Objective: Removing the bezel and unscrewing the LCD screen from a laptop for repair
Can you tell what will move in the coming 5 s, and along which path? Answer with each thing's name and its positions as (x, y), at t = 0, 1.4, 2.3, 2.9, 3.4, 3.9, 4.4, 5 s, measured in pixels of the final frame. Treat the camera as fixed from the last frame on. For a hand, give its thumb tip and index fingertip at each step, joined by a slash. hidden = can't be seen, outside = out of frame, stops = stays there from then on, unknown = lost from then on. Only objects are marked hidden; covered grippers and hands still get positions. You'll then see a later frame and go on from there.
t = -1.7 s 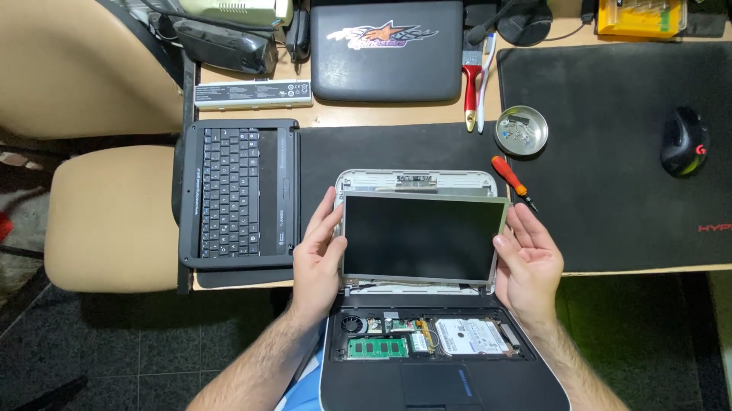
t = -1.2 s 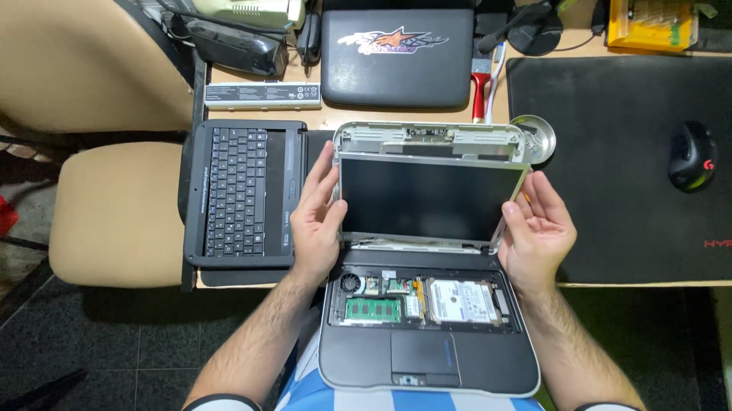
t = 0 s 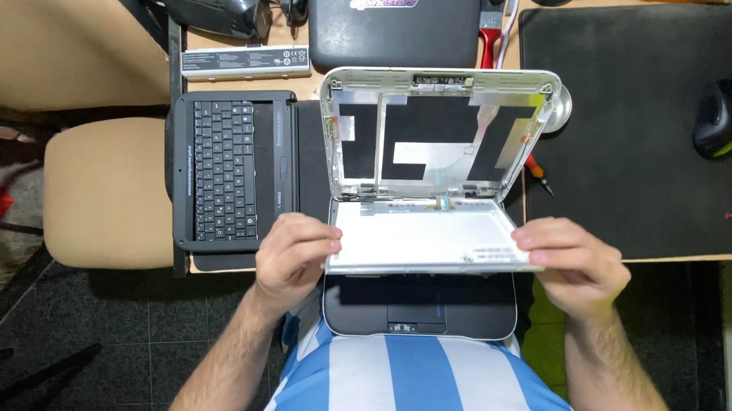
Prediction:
LCD screen panel: (428, 236) (424, 255) stops
red and orange screwdriver: (536, 172) (539, 159) (499, 220) (500, 226) (500, 230) (501, 232) (492, 232) (488, 234)
left hand: (325, 239)/(337, 246) (415, 235)/(404, 231) (431, 218)/(430, 218) (430, 216)/(429, 220) (430, 217)/(430, 219) (431, 215)/(433, 217) stops
right hand: (520, 266)/(529, 256) (529, 162)/(536, 152) (465, 223)/(490, 217) (466, 228)/(493, 224) (464, 230)/(489, 230) (464, 229)/(489, 230) (461, 230)/(481, 231) (456, 230)/(475, 232)

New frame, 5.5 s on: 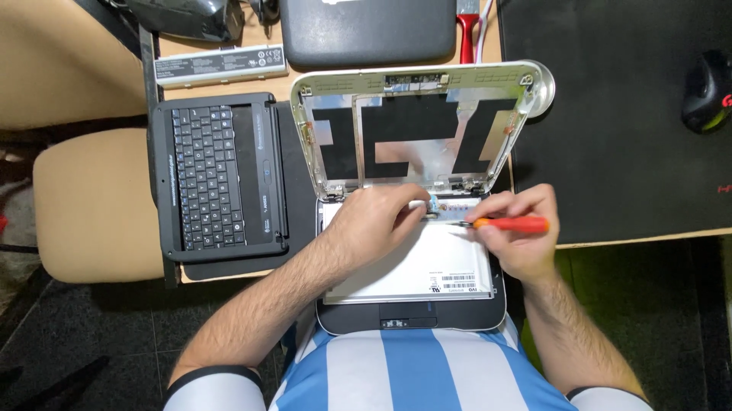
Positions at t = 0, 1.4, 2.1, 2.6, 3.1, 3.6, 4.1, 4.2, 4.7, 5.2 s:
LCD screen panel: (412, 252) (403, 262) (405, 263) (431, 259) (486, 255) (507, 250) (505, 247) (517, 251) (505, 252) (712, 107)
red and orange screwdriver: (506, 225) (504, 175) stops
black computer mouse: (706, 92) (706, 92) (706, 92) (706, 92) (706, 92) (724, 90) outside outside stops
left hand: (418, 208)/(425, 201) (340, 311)/(329, 240) (332, 319)/(323, 238) (357, 265)/(342, 239) (381, 256)/(391, 253) (392, 251)/(408, 229) (390, 245)/(405, 219) (398, 244)/(413, 222) (423, 235)/(444, 226) (334, 202)/(342, 193)
right hand: (476, 226)/(513, 207) (485, 291)/(468, 233) (492, 326)/(462, 243) (515, 247)/(500, 241) (649, 163)/(649, 166) (682, 113)/outside outside outside (478, 331)/(475, 231) (634, 164)/(717, 80)

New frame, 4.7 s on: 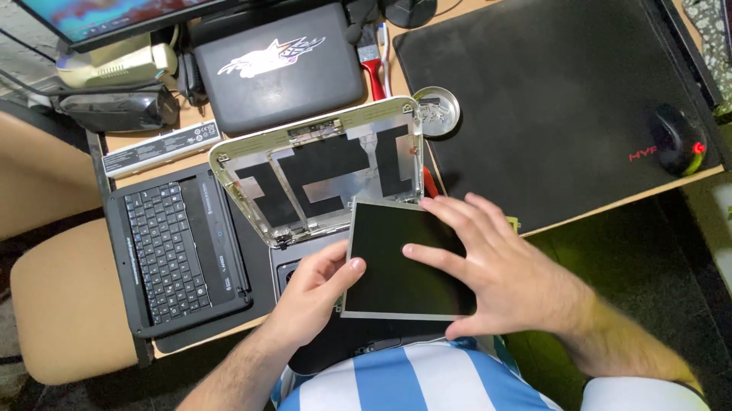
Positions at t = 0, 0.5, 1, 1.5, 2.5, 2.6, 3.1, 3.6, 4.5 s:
LCD screen panel: (414, 260) (571, 97) (606, 32) (607, 25) (566, 42) stops
opened laptop with white lid: (337, 223) (337, 223) (337, 223) (350, 234) (336, 198) (336, 193) stops
left hand: (361, 260)/(385, 248) (274, 249)/(282, 239) (251, 234)/(216, 208) (266, 234)/(257, 213) (276, 240)/(243, 206) (279, 232)/(244, 199) (334, 222)/(286, 182) (347, 226)/(283, 170) (287, 249)/(269, 216)
right hand: (446, 341)/(406, 246) (540, 155)/(576, 74) (572, 67)/(600, 12) (570, 56)/(598, 5) (427, 202)/(420, 150) (418, 203)/(419, 147) (354, 222)/(362, 159) (342, 241)/(349, 159) (419, 235)/(424, 181)

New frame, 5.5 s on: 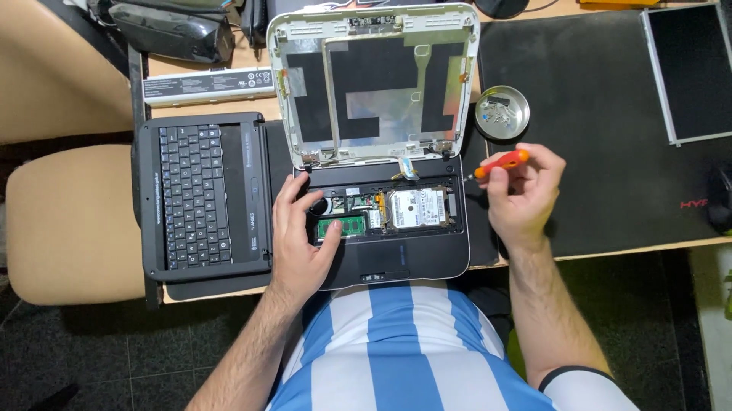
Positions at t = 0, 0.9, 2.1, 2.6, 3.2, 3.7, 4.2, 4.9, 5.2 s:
red and orange screwdriver: (498, 166) (478, 170) (476, 166) (475, 162) (473, 164) (471, 162) (473, 169) (483, 160) (497, 160)
right hand: (496, 166)/(523, 145) (472, 167)/(502, 158) (488, 159)/(471, 152) (498, 151)/(475, 141) (489, 153)/(480, 149) (489, 155)/(466, 149) (479, 161)/(478, 153) (466, 166)/(483, 143) (499, 148)/(496, 145)

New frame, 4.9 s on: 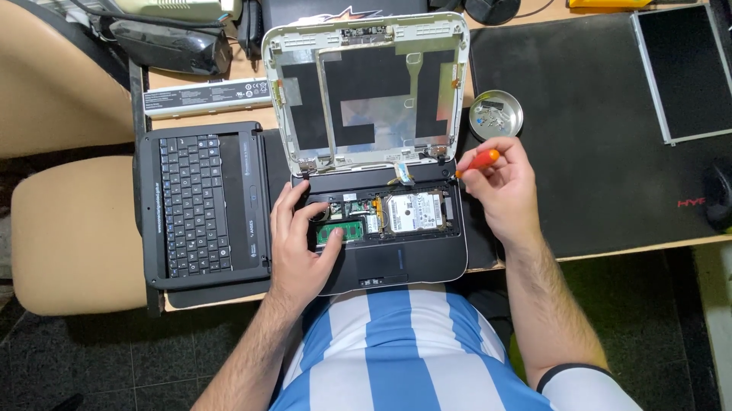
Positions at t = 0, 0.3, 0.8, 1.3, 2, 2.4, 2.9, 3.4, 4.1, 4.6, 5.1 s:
red and orange screwdriver: (478, 162) (492, 162) (554, 108) (555, 136) (485, 219) (475, 232) (462, 233) (476, 229) (479, 231) (477, 228) (474, 223)
right hand: (461, 169)/(479, 146) (494, 151)/(491, 147) (524, 111)/(532, 107) (535, 129)/(524, 135) (461, 225)/(500, 189) (455, 230)/(476, 217) (474, 241)/(465, 232) (483, 231)/(477, 222) (480, 236)/(482, 216) (486, 225)/(476, 220) (493, 218)/(469, 206)

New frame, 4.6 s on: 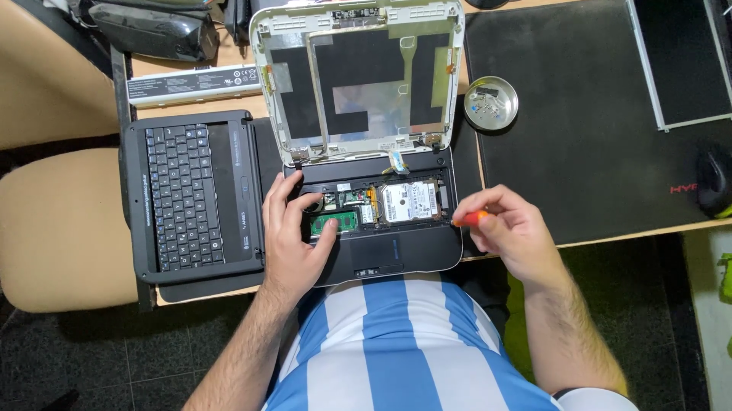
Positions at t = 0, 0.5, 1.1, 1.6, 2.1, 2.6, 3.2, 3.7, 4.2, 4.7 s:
red and orange screwdriver: (472, 218) (470, 213) (470, 213) (484, 197) (551, 121) (559, 100) (413, 190) (379, 215) (381, 219) (365, 230)
left hand: (332, 219)/(321, 195) (332, 219)/(321, 197) (332, 220)/(320, 196) (331, 219)/(320, 197) (332, 219)/(320, 196) (331, 219)/(321, 197) (319, 235)/(316, 228) (306, 242)/(301, 245) stops
right hand: (482, 215)/(471, 210) (489, 208)/(464, 196) (464, 219)/(467, 204) (483, 195)/(481, 184) (523, 117)/(539, 110) (536, 95)/(543, 94) (401, 205)/(420, 161) (371, 222)/(371, 198) (366, 223)/(374, 202) (370, 250)/(363, 230)

